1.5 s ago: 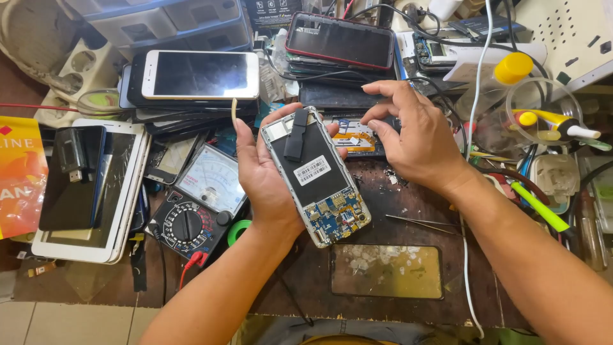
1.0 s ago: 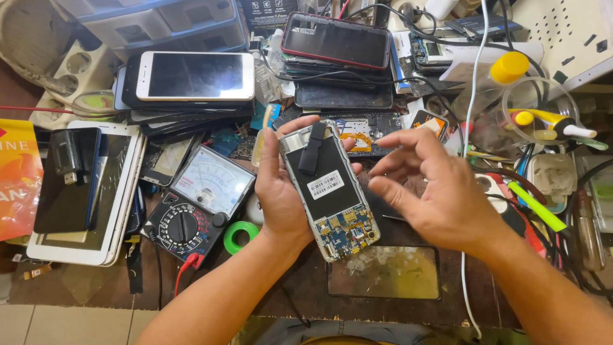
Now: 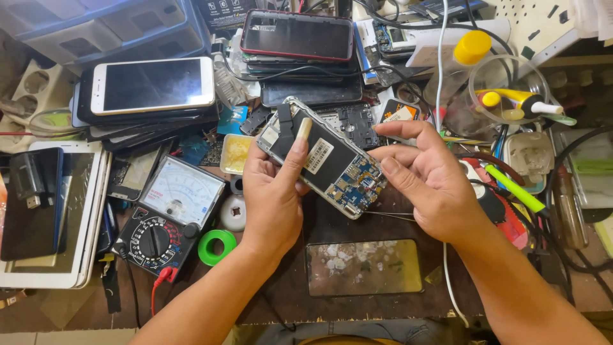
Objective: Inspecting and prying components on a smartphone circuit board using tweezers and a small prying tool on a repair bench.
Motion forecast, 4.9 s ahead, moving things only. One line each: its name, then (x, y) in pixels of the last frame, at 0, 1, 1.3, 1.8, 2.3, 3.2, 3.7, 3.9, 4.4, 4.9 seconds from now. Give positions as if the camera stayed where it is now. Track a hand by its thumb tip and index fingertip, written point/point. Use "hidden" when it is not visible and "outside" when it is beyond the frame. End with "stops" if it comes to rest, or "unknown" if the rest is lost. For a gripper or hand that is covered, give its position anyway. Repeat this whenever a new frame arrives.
opened smartphone with exposed blue circuit board: (322, 158) (330, 150) (342, 153) (345, 176) (340, 179) (307, 205) (334, 220) (335, 217) stops
metal tweezers: (399, 216) (399, 216) (399, 216) (399, 216) (399, 216) (406, 204) (464, 163) (457, 168) (450, 173) (444, 173)
left hand: (300, 141)/(289, 130) (302, 152)/(285, 135) (295, 140)/(281, 138) (377, 227)/(368, 161) (369, 206)/(358, 163) (334, 239)/(321, 196) (359, 253)/(355, 212) (360, 251)/(353, 211) (362, 245)/(350, 206) (366, 249)/(353, 207)
right hand: (388, 161)/(380, 134) (391, 158)/(395, 130) (406, 155)/(408, 129) (398, 164)/(392, 149) (393, 171)/(396, 129) (407, 209)/(418, 205) (458, 177)/(458, 175) (447, 184)/(451, 173) (418, 186)/(423, 175) (413, 178)/(425, 175)

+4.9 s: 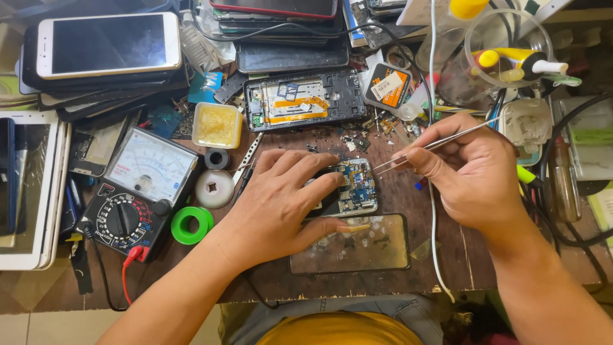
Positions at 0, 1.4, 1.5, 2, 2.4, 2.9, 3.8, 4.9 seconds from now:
metal tweezers: (436, 145) (419, 140) (418, 140) (418, 139) (428, 136) (421, 139) (423, 139) (425, 146)
left hand: (351, 226)/(338, 182) (354, 222)/(347, 187) (354, 222)/(347, 186) (355, 223)/(348, 186) (354, 224)/(347, 186) (354, 224)/(347, 186) (348, 218)/(329, 192) (346, 218)/(322, 185)
right hand: (403, 151)/(416, 148) (384, 142)/(401, 147) (384, 143)/(400, 147) (384, 144)/(400, 145) (397, 137)/(409, 139) (389, 144)/(403, 144) (391, 144)/(405, 145) (390, 150)/(398, 154)

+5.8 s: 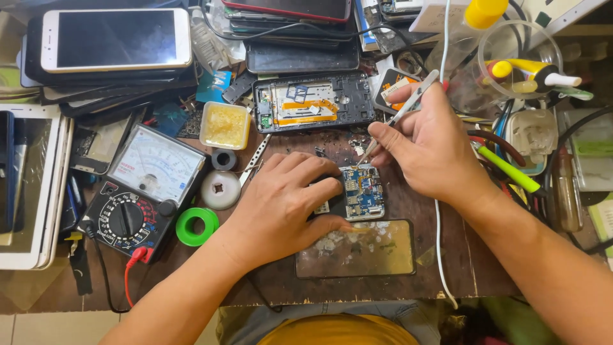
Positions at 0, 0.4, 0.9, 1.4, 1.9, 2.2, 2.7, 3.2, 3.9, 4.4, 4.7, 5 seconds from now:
metal tweezers: (397, 118) (390, 122) (393, 120) (392, 120) (390, 119) (384, 118) (381, 118) (384, 122) (396, 119) (408, 120) (408, 123) (397, 134)
left hand: (356, 225)/(330, 194) (355, 222)/(330, 194) (355, 223)/(331, 195) (356, 224)/(332, 195) (356, 224)/(332, 195) (356, 223)/(333, 195) (356, 222)/(333, 197) (359, 231)/(342, 208) (358, 232)/(342, 207) (358, 231)/(339, 195) (355, 217)/(326, 172) (354, 230)/(313, 181)
right hand: (374, 125)/(394, 105) (367, 129)/(388, 105) (367, 128)/(390, 111) (364, 133)/(391, 117) (363, 131)/(387, 118) (359, 128)/(380, 118) (358, 126)/(373, 118) (362, 131)/(375, 124) (374, 126)/(390, 119) (377, 136)/(395, 125) (373, 138)/(393, 128) (361, 152)/(381, 137)

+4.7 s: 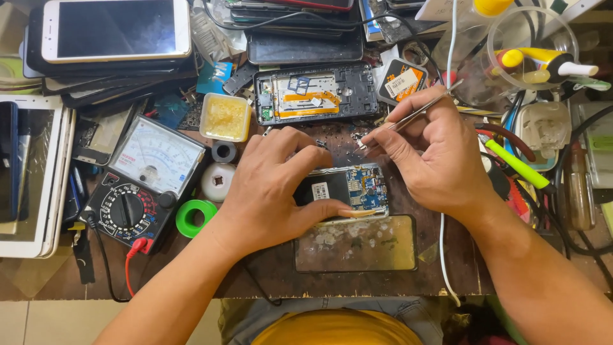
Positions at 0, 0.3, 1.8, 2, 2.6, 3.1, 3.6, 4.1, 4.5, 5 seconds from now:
metal tweezers: (412, 116) (399, 127) (361, 200) (378, 164) (380, 143) (365, 185) (386, 134) (379, 163) (359, 209) (437, 130)
left hand: (354, 211)/(326, 166) (354, 225)/(313, 175) (354, 224)/(320, 175) (354, 225)/(320, 174) (354, 226)/(321, 174) (354, 224)/(322, 174) (353, 227)/(323, 173) (353, 227)/(321, 173) (353, 226)/(321, 176) (342, 231)/(322, 176)
right hand: (375, 132)/(396, 121) (362, 145)/(383, 130) (340, 194)/(345, 180) (347, 169)/(356, 153) (348, 156)/(362, 144) (343, 179)/(347, 170) (347, 152)/(364, 143) (348, 164)/(356, 154) (337, 193)/(344, 181) (389, 128)/(400, 127)

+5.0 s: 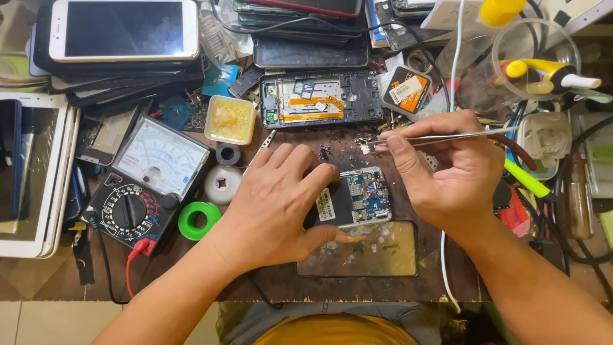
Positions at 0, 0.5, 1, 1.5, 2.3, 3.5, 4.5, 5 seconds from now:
opened smartphone with exposed blue circuit board: (332, 201) (331, 201) (324, 196) (324, 198) (323, 198) (317, 196) stops
metal tweezers: (441, 138) (464, 125) (472, 142) (450, 148) (449, 149) (432, 147) stops
left hand: (344, 236)/(326, 181) (343, 242)/(328, 170) (352, 193)/(323, 185) (351, 191)/(322, 183) (353, 191)/(320, 182) (346, 188)/(316, 174) stops
right hand: (393, 135)/(405, 134) (411, 134)/(432, 126) (415, 159)/(439, 140) (399, 169)/(415, 149) (395, 167)/(415, 151) (384, 163)/(405, 147) stops

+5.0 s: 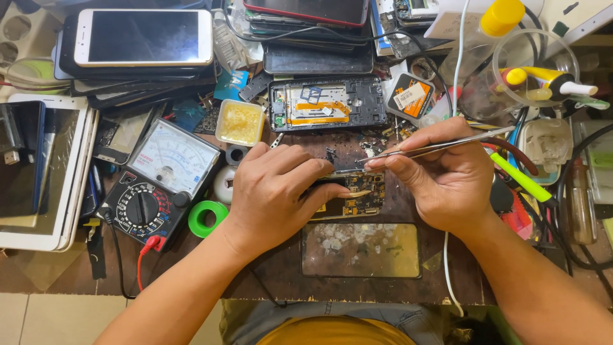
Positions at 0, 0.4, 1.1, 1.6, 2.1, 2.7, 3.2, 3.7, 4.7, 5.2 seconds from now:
metal tweezers: (436, 146) (435, 146) (435, 145) (435, 155) (438, 152) (437, 149) (441, 149) (435, 149) (450, 144) (440, 154)
right hand: (388, 163)/(408, 148) (388, 162)/(409, 148) (388, 161)/(409, 147) (387, 165)/(405, 152) (399, 163)/(416, 149) (404, 164)/(417, 147) (402, 164)/(417, 150) (400, 164)/(409, 149) (411, 158)/(427, 144) (397, 167)/(415, 152)

